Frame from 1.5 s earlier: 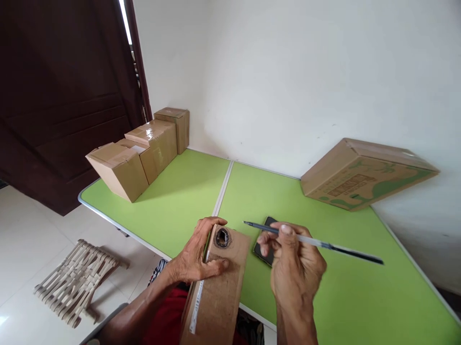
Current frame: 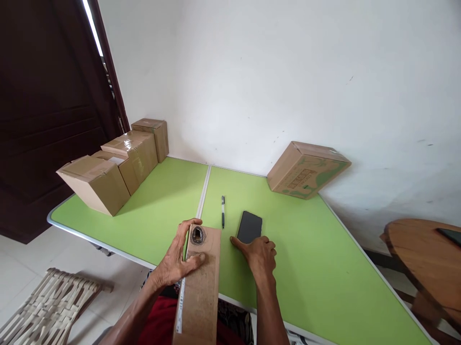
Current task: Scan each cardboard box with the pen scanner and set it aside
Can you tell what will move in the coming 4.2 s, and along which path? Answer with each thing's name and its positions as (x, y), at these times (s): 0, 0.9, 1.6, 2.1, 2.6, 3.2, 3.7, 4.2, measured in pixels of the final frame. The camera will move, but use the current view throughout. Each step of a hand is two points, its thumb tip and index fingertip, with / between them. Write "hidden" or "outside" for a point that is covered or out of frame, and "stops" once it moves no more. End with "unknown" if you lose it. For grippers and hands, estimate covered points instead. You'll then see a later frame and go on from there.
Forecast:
small cardboard box with white label and circled hole: (199, 287) (202, 292) (199, 292) (198, 293) (200, 290) (204, 288) (149, 248) (111, 220)
black smartphone: (249, 231) (260, 269) (203, 274) (257, 263) (254, 236) (252, 236) (251, 228) (251, 228)
left hand: (204, 255)/(200, 224) (213, 263)/(211, 226) unknown
right hand: (234, 237)/(261, 238) (284, 272)/(246, 264) (238, 269)/(193, 275) (278, 258)/(244, 255) (261, 231)/(256, 239) (258, 243)/(263, 246) unknown

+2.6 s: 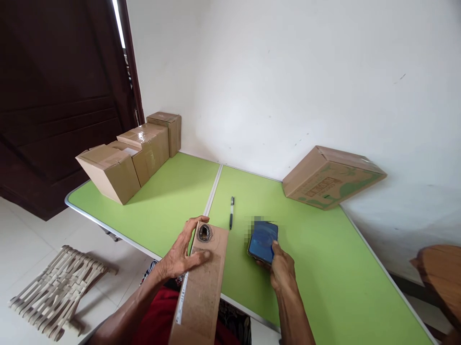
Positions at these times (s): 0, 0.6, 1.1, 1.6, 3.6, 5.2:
small cardboard box with white label and circled hole: (200, 287) (204, 285) (152, 239) (118, 208) (98, 188) (98, 188)
large cardboard box with green print: (331, 178) (331, 178) (331, 178) (331, 178) (331, 178) (260, 252)
right hand: (270, 238)/(264, 245) (266, 250)/(270, 253) unknown

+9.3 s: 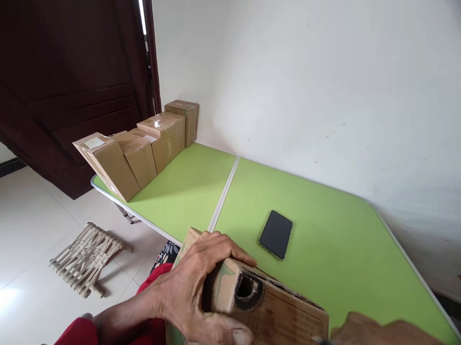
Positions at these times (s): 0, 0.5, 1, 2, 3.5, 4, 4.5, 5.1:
black and clear pen: hidden hidden (390, 276) (247, 208) stops
large cardboard box with green print: (249, 307) (239, 305) (251, 298) (253, 295) (203, 327) (193, 344) (241, 332) (243, 322)
left hand: outside/(257, 268) outside/(258, 268) outside/(252, 266) (234, 332)/(249, 259) (220, 337)/(243, 260) (212, 338)/(250, 262) (215, 331)/(238, 263) (211, 322)/(236, 261)

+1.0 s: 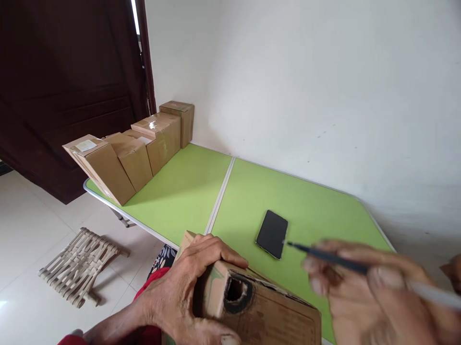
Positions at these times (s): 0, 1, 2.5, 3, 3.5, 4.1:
black and clear pen: (382, 276) (243, 209) stops
large cardboard box with green print: (249, 305) (250, 301) (199, 339) outside (239, 342) (240, 331)
left hand: outside/(249, 271) (232, 344)/(246, 264) outside/(239, 265) outside/(247, 267) (212, 343)/(234, 267) (208, 333)/(233, 266)
right hand: (349, 237)/(332, 238) (260, 233)/(283, 242) unknown

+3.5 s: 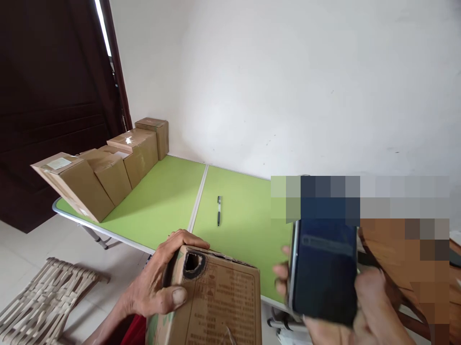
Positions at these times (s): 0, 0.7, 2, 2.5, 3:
large cardboard box with green print: (209, 302) (209, 293) hidden (331, 289) (378, 256)

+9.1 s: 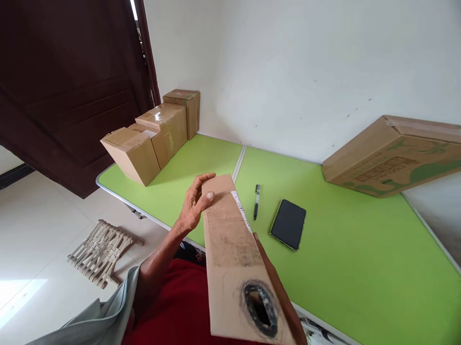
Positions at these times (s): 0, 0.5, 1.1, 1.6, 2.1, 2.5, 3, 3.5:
small cardboard box with white label and circled hole: (238, 259) (182, 271) (231, 265) (237, 283) (240, 265) (237, 265) (240, 263) (237, 268)
black and clear pen: (256, 201) (256, 201) (256, 201) (256, 201) (256, 201) (256, 201) (289, 196) (308, 241)

